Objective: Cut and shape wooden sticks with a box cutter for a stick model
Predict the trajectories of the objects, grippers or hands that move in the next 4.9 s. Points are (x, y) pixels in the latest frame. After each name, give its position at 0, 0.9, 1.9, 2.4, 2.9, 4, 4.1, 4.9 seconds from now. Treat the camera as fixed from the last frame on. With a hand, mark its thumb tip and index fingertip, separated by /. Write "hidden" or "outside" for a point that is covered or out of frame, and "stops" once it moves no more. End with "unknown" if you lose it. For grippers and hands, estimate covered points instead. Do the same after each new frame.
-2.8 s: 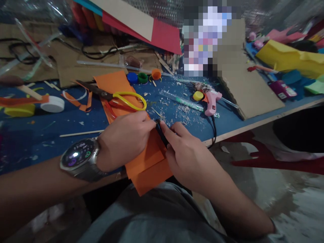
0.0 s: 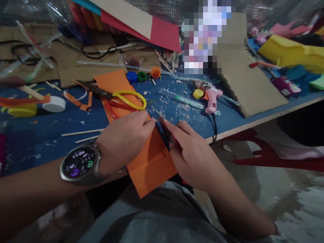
red and black box cutter: (169, 136) (168, 135) (137, 89) (132, 77) (149, 89) (146, 88) stops
short wooden stick piece: hidden (154, 122) (142, 143) (118, 129) (102, 111) (121, 116) (122, 119) (119, 118)
long wooden stick: (85, 132) (85, 132) (85, 132) (85, 132) (85, 132) (85, 132) (96, 128) (57, 111)
left hand: (142, 128)/(147, 131) (142, 130)/(147, 130) (133, 149)/(138, 147) (105, 125)/(115, 129) (96, 111)/(104, 119) (99, 129)/(104, 128) (104, 131)/(105, 133) (88, 105)/(94, 104)
right hand: (173, 144)/(162, 121) (174, 139)/(160, 118) (121, 71)/(123, 94) (132, 67)/(131, 97) (144, 94)/(142, 90) (121, 116)/(126, 116) (122, 119)/(126, 118) (124, 114)/(120, 114)

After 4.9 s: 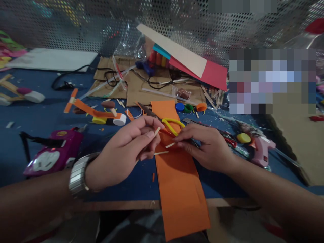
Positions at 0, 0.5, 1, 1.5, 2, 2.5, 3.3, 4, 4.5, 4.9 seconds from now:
short wooden stick piece: (171, 145) (174, 149) (176, 152) (173, 153) (171, 152) (171, 153) (176, 172) stops
long wooden stick: (149, 142) (161, 156) (167, 178) (168, 179) (168, 175) (169, 172) (175, 169) (156, 135) hidden hidden
left hand: (158, 132)/(162, 132) (172, 147)/(170, 148) (184, 165)/(172, 163) (181, 159)/(172, 161) (179, 153)/(171, 156) (180, 156)/(169, 155) (178, 150)/(170, 147) (156, 136)/(163, 127) (159, 143)/(165, 137) (162, 152)/(166, 152)
right hand: (177, 143)/(175, 143) (178, 149)/(177, 147) (175, 155)/(175, 147) (173, 162)/(170, 138) (170, 169)/(168, 144) (170, 174)/(168, 141) (179, 148)/(174, 144) (179, 181)/(174, 162) (179, 176)/(176, 166) (184, 159)/(177, 164)

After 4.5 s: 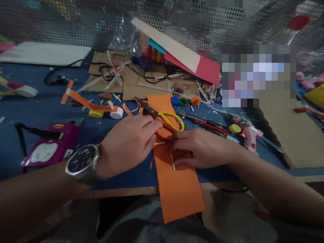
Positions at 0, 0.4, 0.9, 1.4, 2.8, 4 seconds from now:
short wooden stick piece: (173, 161) (171, 161) hidden hidden (195, 130) (199, 145)
left hand: (155, 133)/(160, 129) (159, 142)/(162, 143) (154, 133)/(155, 140) (175, 122)/(185, 123) (187, 133)/(185, 131) (192, 146)/(189, 147)
right hand: (175, 164)/(172, 156) (179, 149)/(173, 154) (174, 149)/(157, 150) (158, 149)/(154, 150) (194, 135)/(193, 136) (207, 124)/(202, 114)

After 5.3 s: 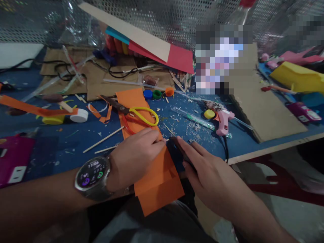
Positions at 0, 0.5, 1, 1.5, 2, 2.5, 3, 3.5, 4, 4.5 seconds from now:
red and black box cutter: (181, 151) (177, 153) (176, 153) (173, 154) (185, 153) (175, 154) (173, 153) (173, 155) (175, 154) (173, 152)
left hand: (156, 146)/(160, 151) (155, 149)/(163, 148) (155, 148)/(161, 149) (155, 147)/(160, 152) (157, 147)/(162, 148) (159, 146)/(163, 144) (158, 147)/(160, 149) stops
right hand: (188, 161)/(176, 138) (183, 165)/(172, 137) (184, 164)/(172, 137) (186, 166)/(171, 137) (187, 161)/(178, 135) (182, 164)/(173, 138) (183, 164)/(171, 136) (186, 165)/(172, 138) (182, 162)/(173, 136) (180, 162)/(171, 136)

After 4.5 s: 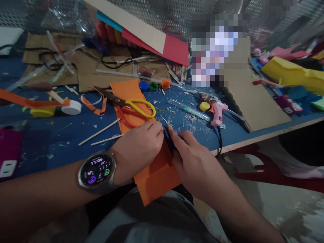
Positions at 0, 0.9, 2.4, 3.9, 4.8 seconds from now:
red and black box cutter: (170, 142) (180, 142) (175, 140) (169, 141) (169, 141)
right hand: (177, 151)/(168, 127) (183, 150)/(174, 125) (180, 149)/(171, 125) (177, 148)/(166, 126) (176, 148)/(166, 126)

